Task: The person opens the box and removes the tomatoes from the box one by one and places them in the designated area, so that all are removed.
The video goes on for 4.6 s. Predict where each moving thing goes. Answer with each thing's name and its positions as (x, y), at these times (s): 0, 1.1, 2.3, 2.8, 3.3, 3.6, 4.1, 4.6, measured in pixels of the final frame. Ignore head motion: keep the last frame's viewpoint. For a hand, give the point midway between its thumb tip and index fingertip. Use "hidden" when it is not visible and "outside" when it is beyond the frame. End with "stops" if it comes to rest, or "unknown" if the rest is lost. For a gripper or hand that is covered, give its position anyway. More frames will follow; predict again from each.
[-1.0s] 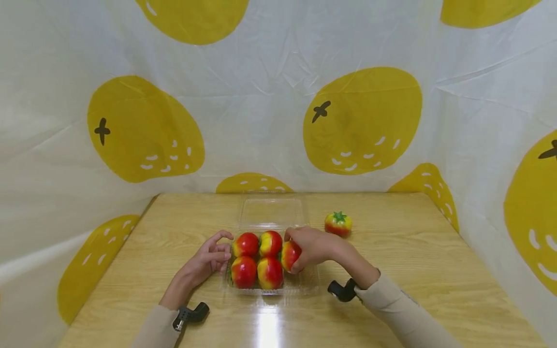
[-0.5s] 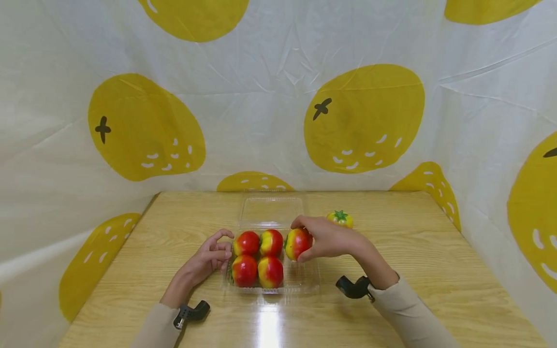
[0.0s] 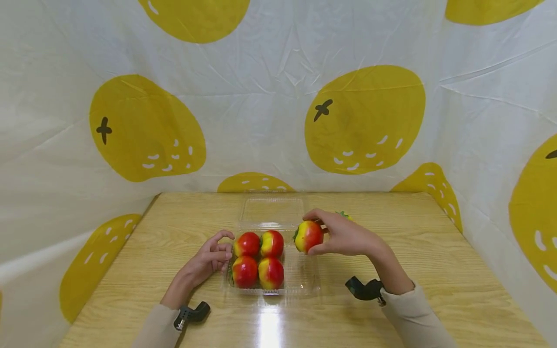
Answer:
red and yellow tomato: (309, 237) (335, 220) (358, 208) (361, 208) (367, 208) (370, 210) (372, 215) (369, 220)
right hand: (311, 239) (340, 221) (365, 206) (368, 207) (373, 208) (375, 210) (376, 211) (374, 218)

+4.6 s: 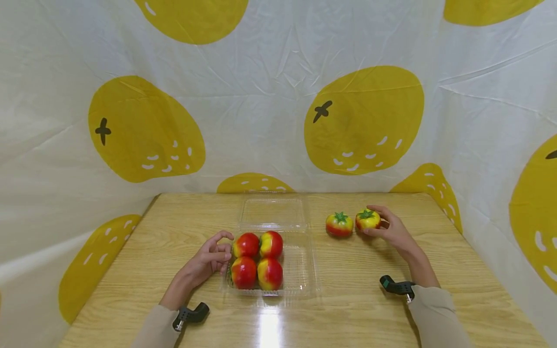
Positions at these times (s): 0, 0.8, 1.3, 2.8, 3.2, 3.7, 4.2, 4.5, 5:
right hand: (373, 219) (373, 222) (373, 222) (377, 216) (374, 211) (354, 210) (327, 215) (306, 217) (280, 229)

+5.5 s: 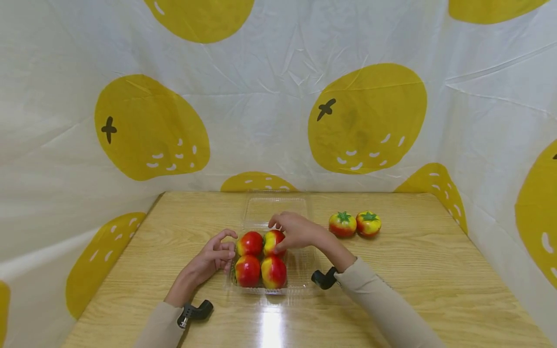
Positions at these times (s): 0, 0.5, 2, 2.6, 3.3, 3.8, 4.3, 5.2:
red and yellow tomato: (274, 243) (273, 242) (274, 241) (276, 235) (292, 219) (319, 215) (343, 213) (373, 208)
right hand: (277, 242) (276, 244) (279, 241) (279, 235) (297, 218) (325, 215) (350, 213) (381, 207)

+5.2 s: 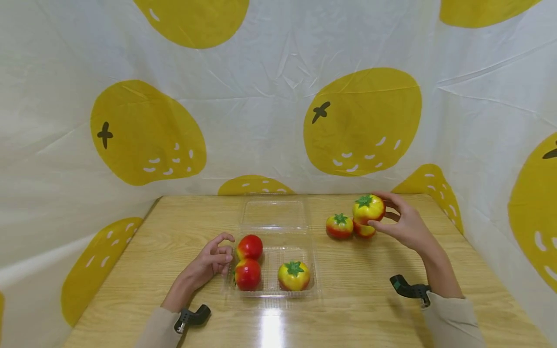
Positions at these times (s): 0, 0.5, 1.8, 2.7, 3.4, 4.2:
red and yellow tomato: (369, 210) (378, 209) (394, 209) (396, 215) (394, 221) (392, 224)
right hand: (377, 209) (387, 208) (404, 208) (408, 214) (405, 219) (404, 221)

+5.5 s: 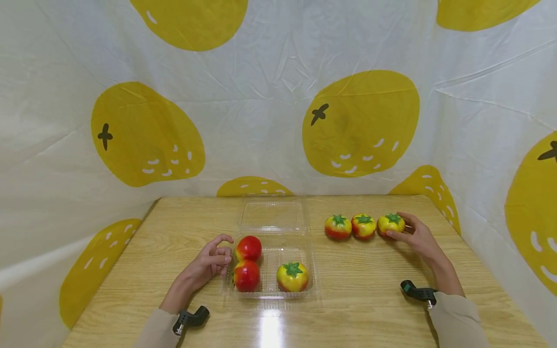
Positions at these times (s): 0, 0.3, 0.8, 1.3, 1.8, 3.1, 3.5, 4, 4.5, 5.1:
right hand: (400, 223) (401, 223) (402, 223) (401, 223) (402, 224) (401, 225) (401, 224) (402, 223) (406, 215) (396, 206)

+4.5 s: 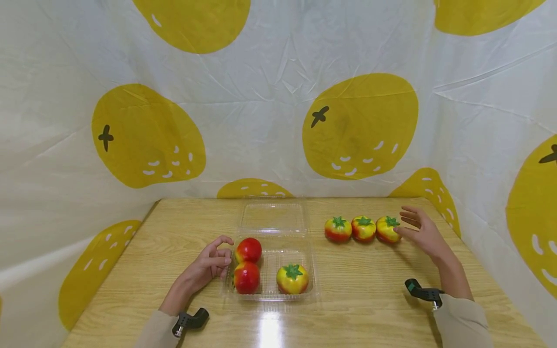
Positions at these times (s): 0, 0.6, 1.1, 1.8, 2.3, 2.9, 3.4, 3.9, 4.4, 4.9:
red and yellow tomato: (292, 279) (292, 279) (292, 279) (292, 279) (292, 279) (292, 279) (290, 278) (283, 272) (282, 271) (282, 266)
right hand: (406, 217) (396, 208) (381, 209) (354, 216) (316, 232) (297, 266) (295, 276) (288, 270) stops

